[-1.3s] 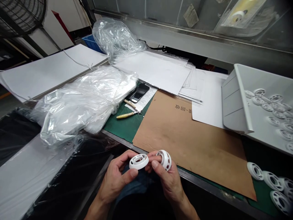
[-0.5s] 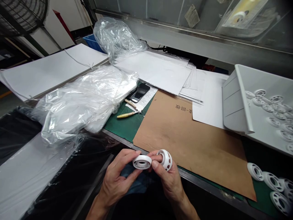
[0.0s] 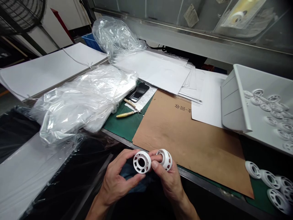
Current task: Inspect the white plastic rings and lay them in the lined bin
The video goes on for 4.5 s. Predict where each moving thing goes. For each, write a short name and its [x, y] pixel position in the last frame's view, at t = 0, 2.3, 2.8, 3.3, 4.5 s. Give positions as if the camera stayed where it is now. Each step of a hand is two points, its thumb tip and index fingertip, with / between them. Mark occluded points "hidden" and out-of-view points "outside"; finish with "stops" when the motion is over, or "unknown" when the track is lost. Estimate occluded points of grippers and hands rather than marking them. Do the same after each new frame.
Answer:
white plastic ring: [142, 162] [43, 154] [38, 148] hidden hidden
white plastic ring: [163, 158] hidden hidden [115, 178] [134, 174]
white plastic ring: [168, 161] hidden hidden hidden [153, 169]
left hand: [142, 172]/[140, 153] [42, 162]/[34, 153] [44, 147]/[40, 144] [13, 161]/[17, 150] [130, 180]/[132, 165]

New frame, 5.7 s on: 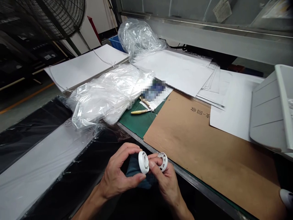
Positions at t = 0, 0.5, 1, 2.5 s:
white plastic ring: [163, 162] [164, 162] [167, 162] [169, 164]
right hand: [150, 161]/[146, 173] [151, 162]/[147, 174] [155, 161]/[149, 172] [153, 167]/[149, 169]

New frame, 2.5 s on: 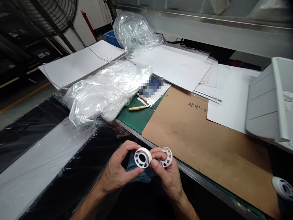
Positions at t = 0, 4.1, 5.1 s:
white plastic ring: [166, 157] [137, 146] [138, 151]
right hand: [150, 161]/[147, 162] [142, 145]/[139, 143] [146, 149]/[137, 153]

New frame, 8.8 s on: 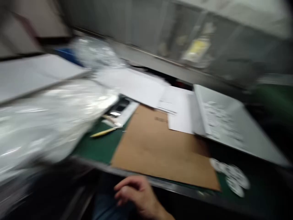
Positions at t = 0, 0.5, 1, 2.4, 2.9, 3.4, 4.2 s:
white plastic ring: [216, 164] [216, 164] [216, 164] [232, 156] [230, 156] [227, 151] [227, 151]
white plastic ring: hidden [241, 172] [241, 172] [247, 161] [237, 147] [236, 146] [244, 150]

